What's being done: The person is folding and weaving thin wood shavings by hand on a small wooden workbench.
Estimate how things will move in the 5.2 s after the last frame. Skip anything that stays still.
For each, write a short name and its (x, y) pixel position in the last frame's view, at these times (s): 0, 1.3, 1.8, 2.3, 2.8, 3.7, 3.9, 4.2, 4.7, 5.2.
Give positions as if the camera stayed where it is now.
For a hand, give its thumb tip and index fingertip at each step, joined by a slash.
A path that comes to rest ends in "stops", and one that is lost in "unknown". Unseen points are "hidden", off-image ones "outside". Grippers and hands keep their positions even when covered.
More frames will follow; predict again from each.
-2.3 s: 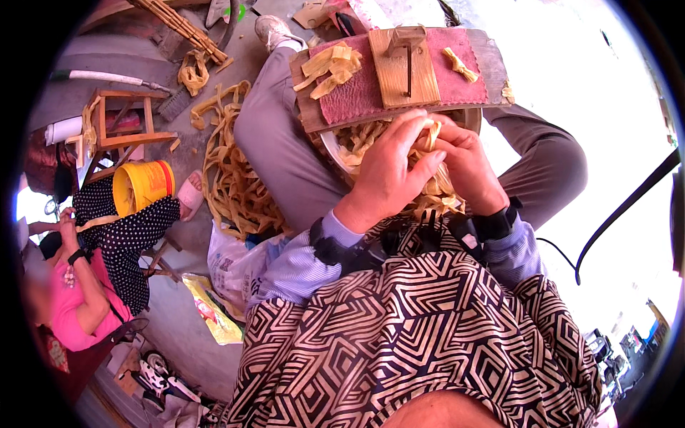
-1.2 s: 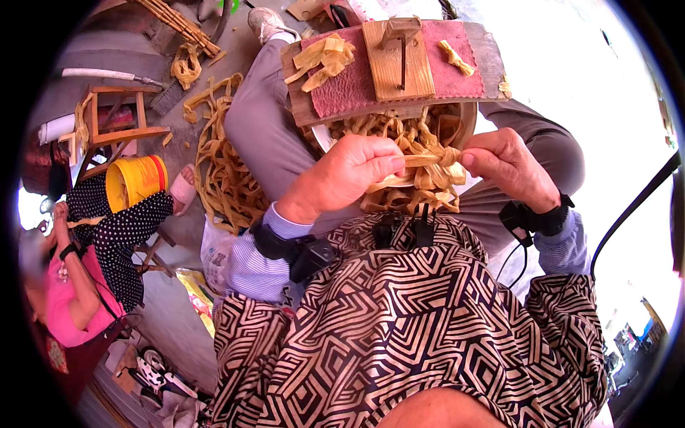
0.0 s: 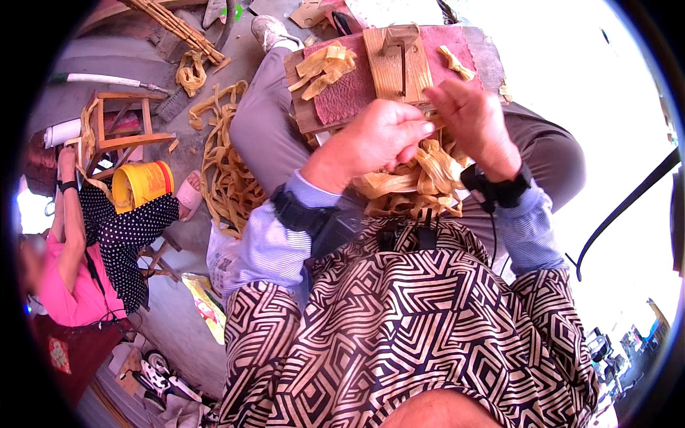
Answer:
long pale yellow strip: (433, 144) (431, 123) (421, 139) (414, 96) (405, 86) (441, 148) (506, 197) (467, 149) (460, 168) (440, 147)
left hand: (426, 125)/(424, 146) (433, 128)/(428, 121) (403, 152)/(404, 142) (393, 97)/(394, 100) (380, 76)/(376, 72) (457, 119)/(454, 114) (487, 159)/(500, 153) (464, 175)/(474, 157) (446, 174)/(446, 164) (447, 163)/(437, 134)
right hand: (429, 98)/(444, 105) (431, 136)/(429, 128) (469, 96)/(460, 78) (448, 92)/(439, 89) (430, 85)/(428, 82) (418, 119)/(425, 128) (500, 210)/(480, 217) (458, 147)/(454, 130) (459, 159)/(448, 167) (441, 152)/(433, 143)

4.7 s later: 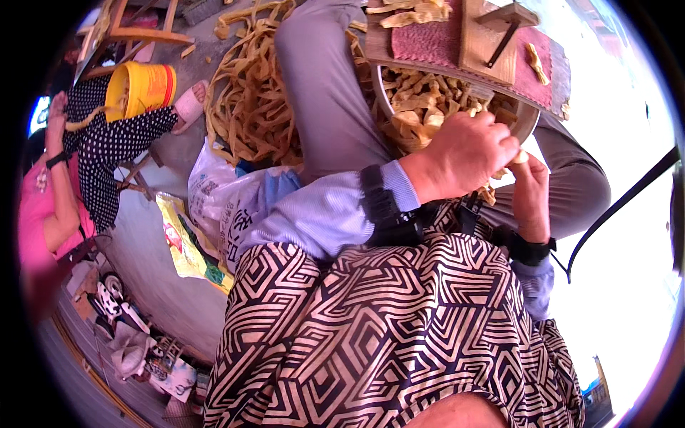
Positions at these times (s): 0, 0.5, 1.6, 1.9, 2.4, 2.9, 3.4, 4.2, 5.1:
long pale yellow strip: (517, 158) (510, 130) (493, 109) (517, 118) (515, 94) (483, 53) (457, 93) (513, 111) (495, 135)
left hand: (507, 158)/(509, 149) (515, 148)/(514, 117) (480, 121)/(476, 126) (488, 122)/(487, 116) (494, 88)/(488, 87) (474, 42)/(471, 40) (449, 86)/(452, 84) (517, 120)/(525, 117) (481, 130)/(508, 113)
right hand: (516, 149)/(500, 152) (505, 136)/(502, 124) (554, 104)/(555, 87) (528, 128)/(534, 92) (539, 113)/(536, 101) (508, 61)/(508, 57) (503, 108)/(507, 88) (512, 119)/(508, 95) (494, 131)/(478, 132)

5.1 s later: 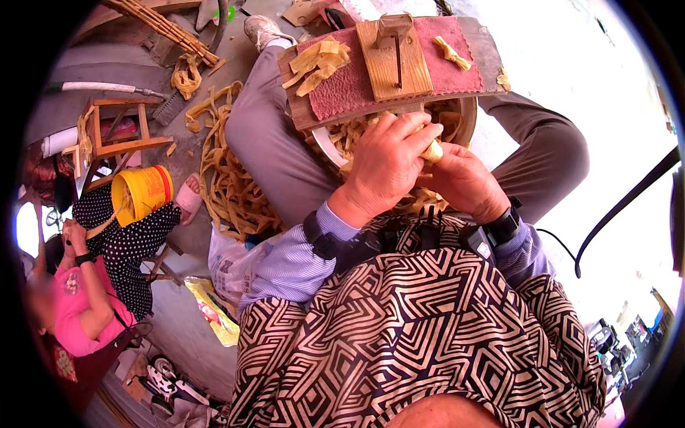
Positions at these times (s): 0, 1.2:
long pale yellow strip: (431, 151) (418, 137)
left hand: (417, 152)/(435, 125) (395, 148)/(393, 143)
right hand: (430, 147)/(415, 155) (443, 134)/(437, 92)

